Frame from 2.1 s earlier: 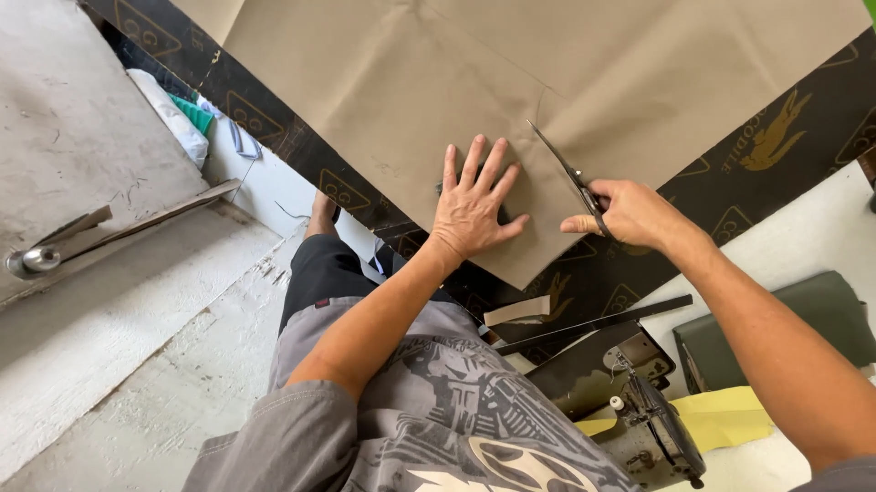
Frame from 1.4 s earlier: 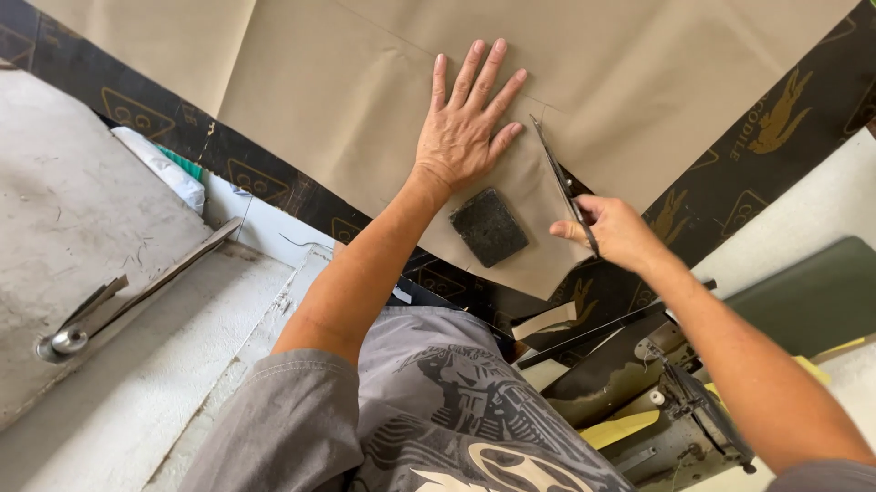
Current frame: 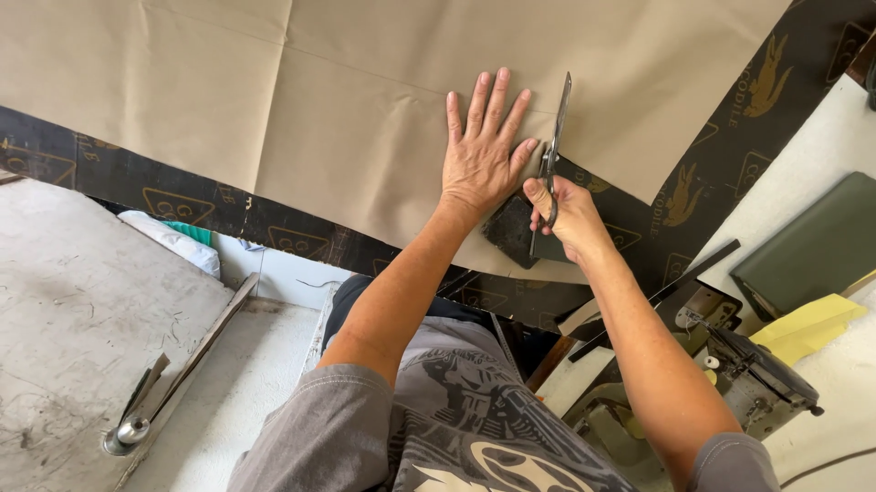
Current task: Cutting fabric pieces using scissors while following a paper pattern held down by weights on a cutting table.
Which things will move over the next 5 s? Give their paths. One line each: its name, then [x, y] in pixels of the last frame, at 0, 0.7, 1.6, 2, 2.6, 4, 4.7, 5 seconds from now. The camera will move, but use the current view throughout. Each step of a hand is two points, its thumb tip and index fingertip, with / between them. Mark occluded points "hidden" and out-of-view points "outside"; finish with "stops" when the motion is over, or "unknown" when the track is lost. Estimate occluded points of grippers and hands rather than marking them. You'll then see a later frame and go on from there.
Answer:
metal tailor's scissors: [552, 153] [558, 145] [586, 113] [574, 109] [548, 104] [464, 92] [421, 68] [413, 72]
left hand: [537, 141]/[528, 89] [538, 141]/[527, 88] [524, 164]/[493, 123] [479, 142]/[444, 107] [432, 113]/[363, 76] [423, 112]/[360, 77] [263, 59]/[184, 14] [262, 58]/[180, 12]
right hand: [527, 179]/[531, 196] [540, 181]/[544, 192] [603, 164]/[614, 139] [595, 163]/[617, 142] [563, 155]/[588, 132] [478, 145]/[507, 116] [448, 128]/[463, 111] [430, 127]/[450, 110]

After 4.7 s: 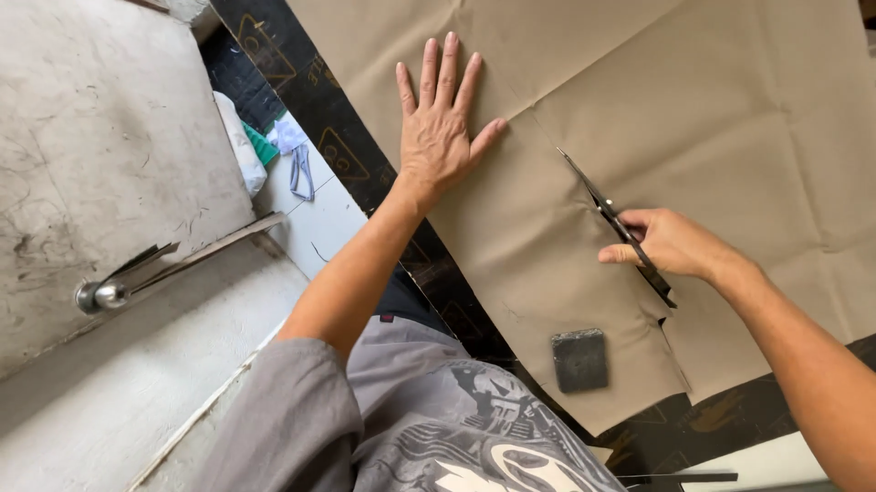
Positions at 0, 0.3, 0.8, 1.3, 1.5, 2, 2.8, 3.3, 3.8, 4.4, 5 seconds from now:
metal tailor's scissors: [606, 209] [602, 209] [586, 188] [566, 161] [550, 139] [547, 141] [515, 86] [483, 53] [465, 27] outside outside
left hand: [506, 128]/[477, 60] [506, 127]/[475, 57] [504, 123]/[473, 55] [500, 121]/[469, 57] [499, 121]/[466, 57] outside outside outside outside outside outside
right hand: [598, 265]/[615, 260] [589, 258]/[608, 253] [567, 237]/[590, 232] [551, 212]/[575, 208] [538, 196]/[573, 189] [536, 192]/[576, 185] [498, 137]/[537, 134] [473, 108]/[519, 102] [453, 84]/[495, 79] [431, 52]/[475, 52] [405, 26]/[446, 24]

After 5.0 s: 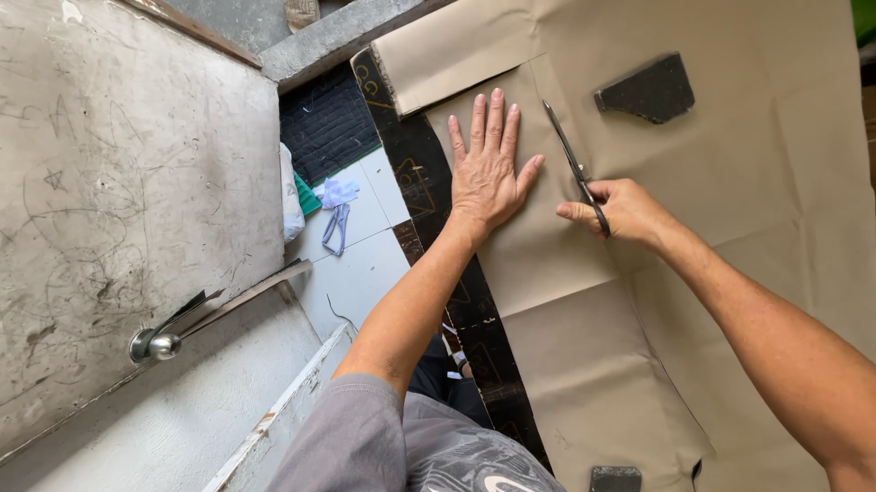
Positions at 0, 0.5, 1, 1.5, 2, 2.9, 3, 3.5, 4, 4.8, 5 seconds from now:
metal tailor's scissors: [579, 172] [568, 149] [558, 128] [548, 120] [542, 96] [539, 86] [541, 82] [557, 77] [555, 78] [607, 59] [604, 54]
left hand: [543, 158]/[516, 105] [543, 158]/[515, 106] [542, 158]/[515, 105] [537, 157]/[513, 106] [538, 155]/[511, 106] [533, 145]/[509, 100] [525, 116]/[508, 77] [529, 79]/[528, 85] stops
right hand: [557, 209]/[591, 217] [546, 189]/[582, 201] [534, 164]/[568, 180] [526, 142]/[552, 169] [519, 123]/[549, 148] [517, 112]/[544, 139] [519, 110]/[545, 138] [545, 119]/[568, 128] [549, 120]/[573, 129] [617, 103]/[640, 96] [616, 96]/[651, 85]

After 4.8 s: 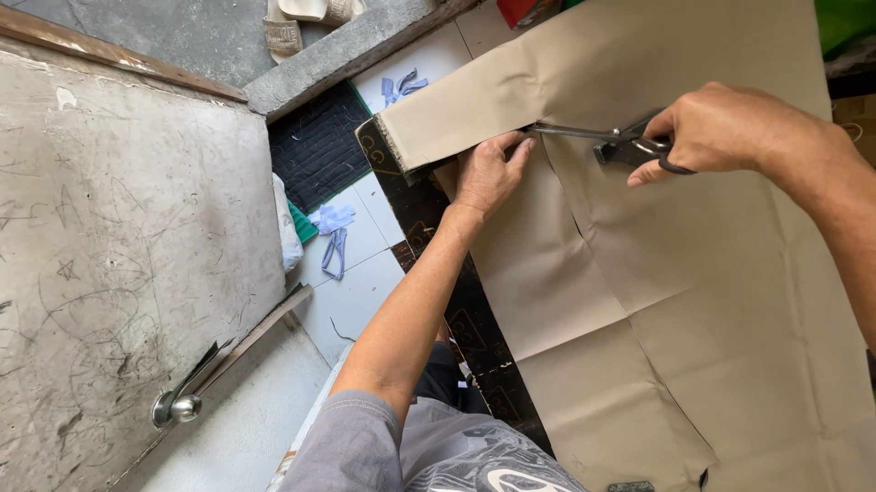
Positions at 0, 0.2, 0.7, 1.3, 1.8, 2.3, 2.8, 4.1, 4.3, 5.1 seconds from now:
metal tailor's scissors: [615, 137] [612, 131] [612, 126] [662, 305] outside outside stops
square dark stone weight: [630, 487] [630, 487] [630, 487] [630, 487] [630, 487] outside outside outside stops
beige trouser-shaped fabric panel: [586, 364] [586, 364] [586, 364] [603, 384] [568, 370] [634, 450] [640, 469] [624, 448] [615, 437] [614, 429]
left hand: [532, 144]/[532, 144] [532, 144]/[535, 148] [535, 144]/[532, 152] [522, 178]/[522, 155] [494, 165]/[499, 147] outside/[661, 474] outside outside outside outside
right hand: [628, 184]/[647, 171] [626, 175]/[657, 160] [614, 179]/[668, 156] [639, 338]/[668, 339] outside outside outside outside outside outside

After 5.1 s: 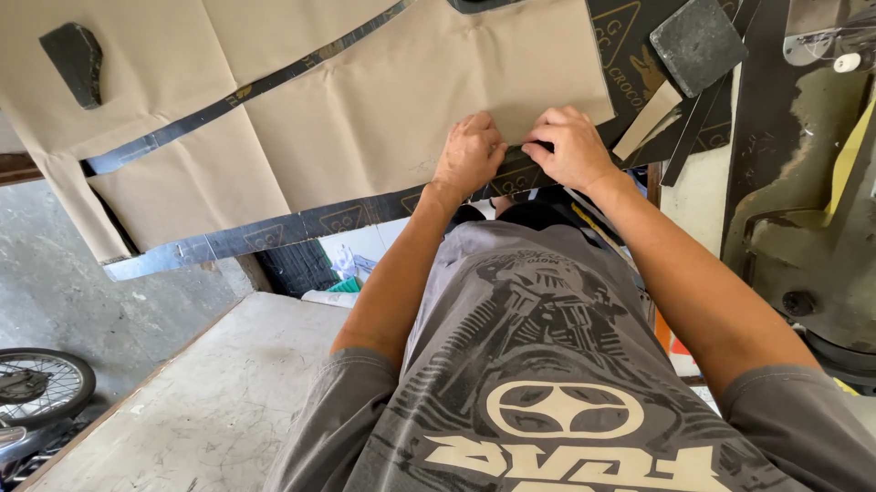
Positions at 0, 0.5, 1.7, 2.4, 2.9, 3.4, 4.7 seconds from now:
metal tailor's scissors: outside outside outside outside outside hidden [540, 206]
left hand: [506, 149]/[496, 148] [507, 162]/[500, 154] [512, 158]/[504, 156] [527, 130]/[518, 119] [537, 62]/[527, 38] [511, 140]/[506, 139] [504, 145]/[502, 148]
right hand: [525, 145]/[527, 141] [524, 149]/[528, 139] [543, 156]/[547, 139] [618, 37]/[621, 16] outside unknown

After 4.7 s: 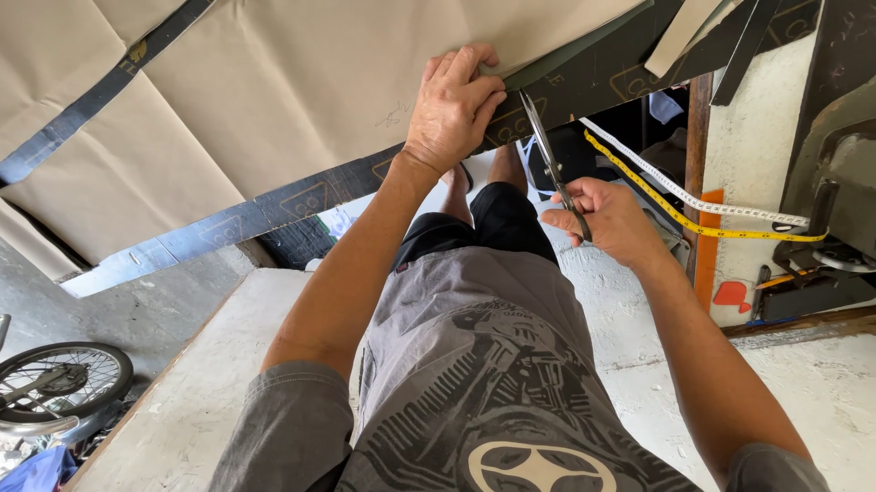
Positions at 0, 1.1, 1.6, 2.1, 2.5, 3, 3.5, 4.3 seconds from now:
metal tailor's scissors: [554, 169] [534, 164] outside outside stops
beige trouser-shaped fabric panel: [328, 82] [323, 78] [296, 87] [282, 85] [253, 93] [300, 75] [329, 35] [343, 37]
left hand: [499, 90]/[497, 95] [499, 99]/[493, 91] [515, 173]/[512, 152] [150, 204]/[131, 249] [114, 206]/[86, 236] outside outside outside
right hand: [545, 218]/[551, 205] [515, 209]/[539, 217] [649, 39]/[654, 27] outside [569, 11]/outside [602, 11]/outside outside outside

